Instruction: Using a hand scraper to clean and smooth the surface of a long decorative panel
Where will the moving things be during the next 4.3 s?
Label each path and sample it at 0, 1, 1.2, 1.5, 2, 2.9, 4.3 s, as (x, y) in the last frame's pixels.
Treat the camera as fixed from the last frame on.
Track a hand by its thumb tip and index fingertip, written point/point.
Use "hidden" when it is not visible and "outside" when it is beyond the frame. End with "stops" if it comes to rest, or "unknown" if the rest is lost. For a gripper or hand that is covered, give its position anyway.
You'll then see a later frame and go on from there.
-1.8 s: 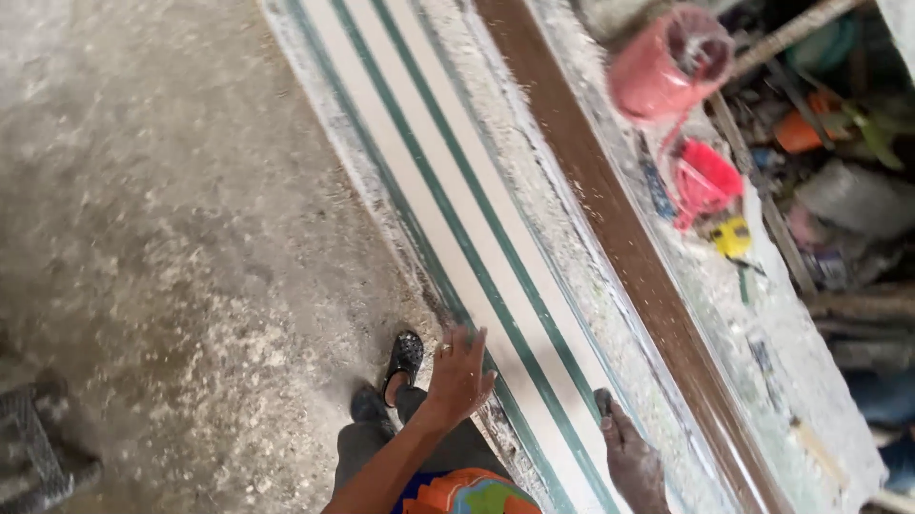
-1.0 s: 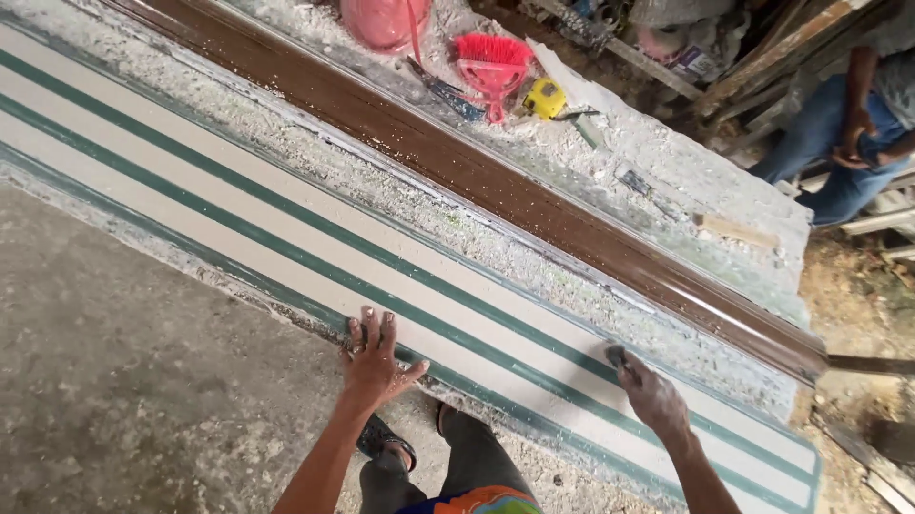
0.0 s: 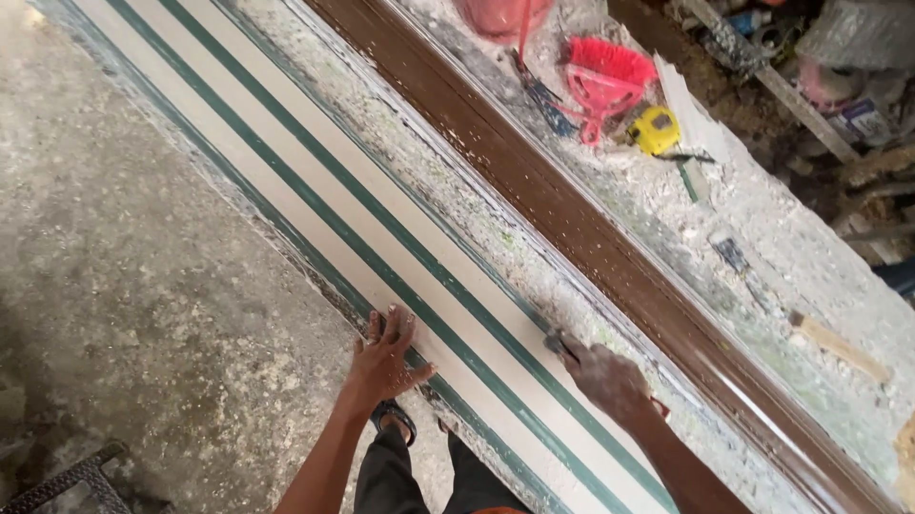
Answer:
hand scraper with wooden handle: (562, 348) (350, 153) (376, 175) (302, 92) outside outside outside
left hand: (437, 362)/(413, 315) (338, 339)/(373, 313) (250, 265)/(278, 254) (213, 225)/(217, 213) (71, 13)/outside outside outside
right hand: (552, 347)/(557, 330) (337, 151)/(363, 153) (358, 166)/(387, 168) (289, 91)/(319, 98) outside outside outside

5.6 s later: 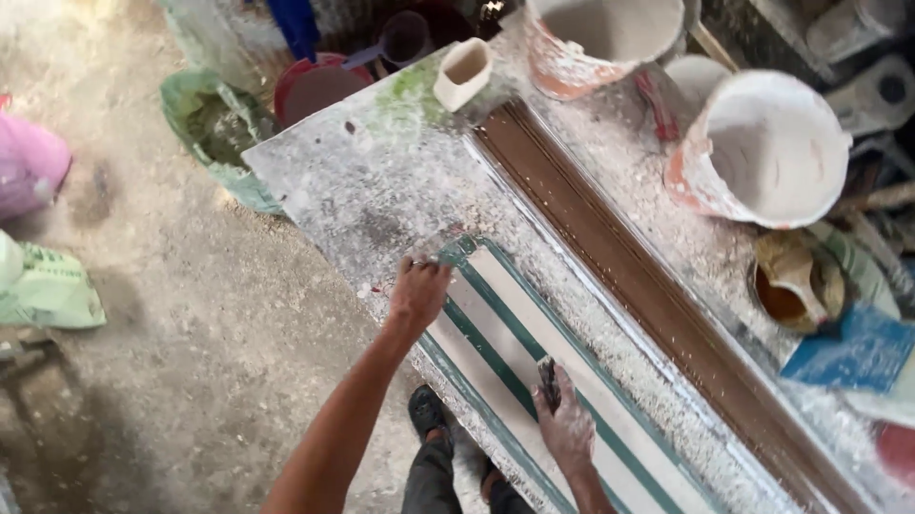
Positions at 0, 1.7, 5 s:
hand scraper with wooden handle: (549, 383) outside outside
long green and white striped panel: (550, 400) outside outside
right hand: (534, 393)/(560, 367) outside outside

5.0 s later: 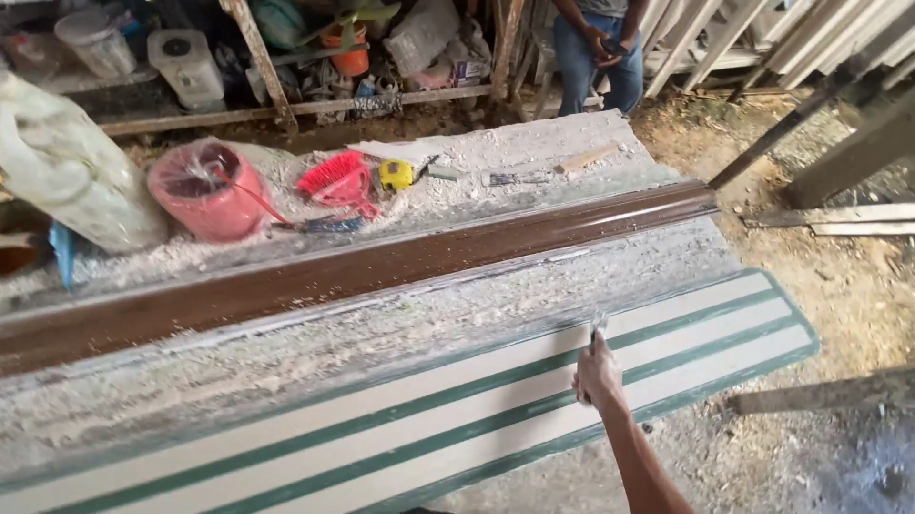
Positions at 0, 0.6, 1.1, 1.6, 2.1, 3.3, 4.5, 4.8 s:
hand scraper with wooden handle: (596, 340) (681, 265) (742, 235) (573, 301) (521, 308) (451, 333) (271, 384) (349, 365)
long green and white striped panel: (415, 421) (220, 475) stops
right hand: (584, 349)/(594, 327) (673, 280)/(674, 282) (745, 269)/(729, 244) (601, 300)/(572, 299) (539, 308)/(516, 310) (477, 330)/(459, 320) (307, 364)/(276, 379) (362, 366)/(335, 350)

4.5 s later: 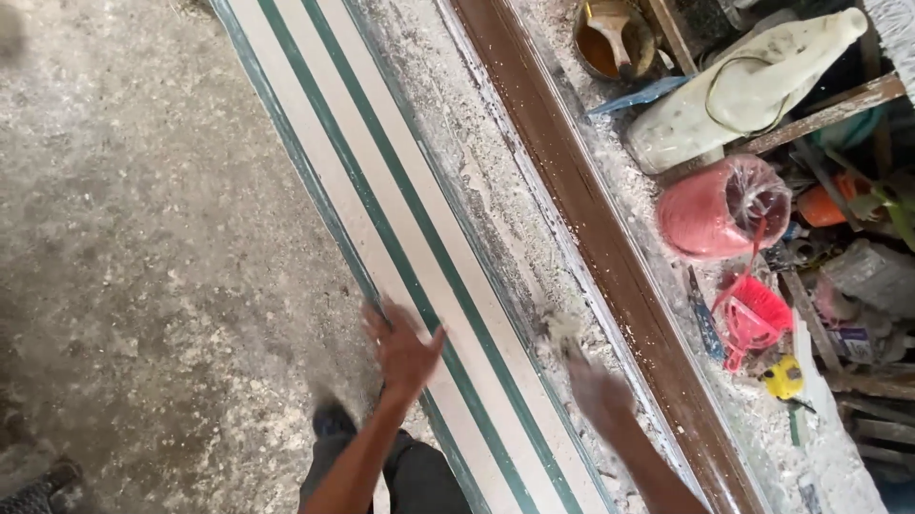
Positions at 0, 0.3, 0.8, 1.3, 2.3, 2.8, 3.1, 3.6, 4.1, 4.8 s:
hand scraper with wooden handle: (570, 353) (589, 406) (563, 341) (523, 266) (420, 59) (405, 35) outside outside outside outside
left hand: (447, 328)/(382, 300) (419, 274)/(340, 259) (396, 213)/(320, 172) (407, 204)/(341, 158) (413, 194)/(336, 156) outside/(305, 31) outside outside outside outside
right hand: (600, 385)/(583, 364) (593, 421)/(600, 386) (567, 354)/(570, 330) (531, 280)/(536, 258) (424, 75)/(436, 70) (407, 37)/(412, 27) outside outside outside outside

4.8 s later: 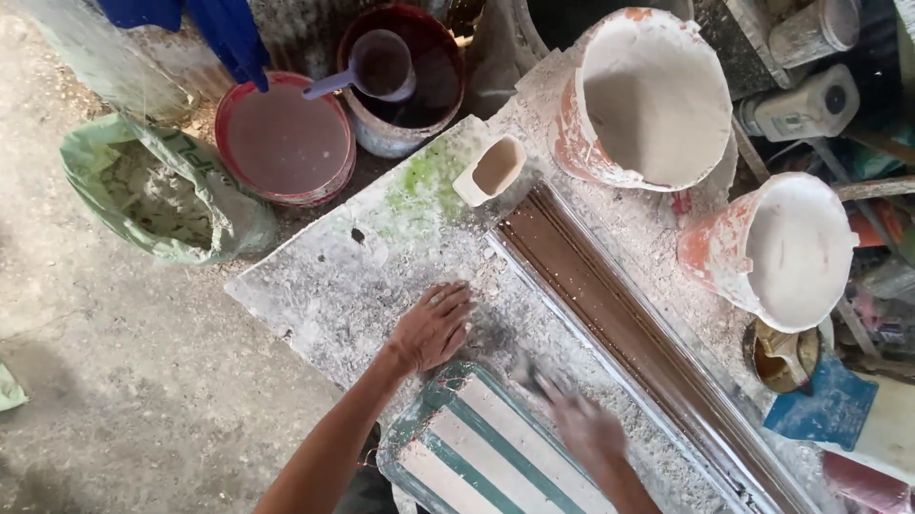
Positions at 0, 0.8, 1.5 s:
hand scraper with wooden handle: (533, 380) (497, 350) (556, 393)
left hand: (471, 327)/(479, 302) (446, 326)/(449, 295) (371, 404)/(360, 407)
right hand: (556, 395)/(540, 374) (518, 370)/(499, 348) (545, 425)/(569, 411)

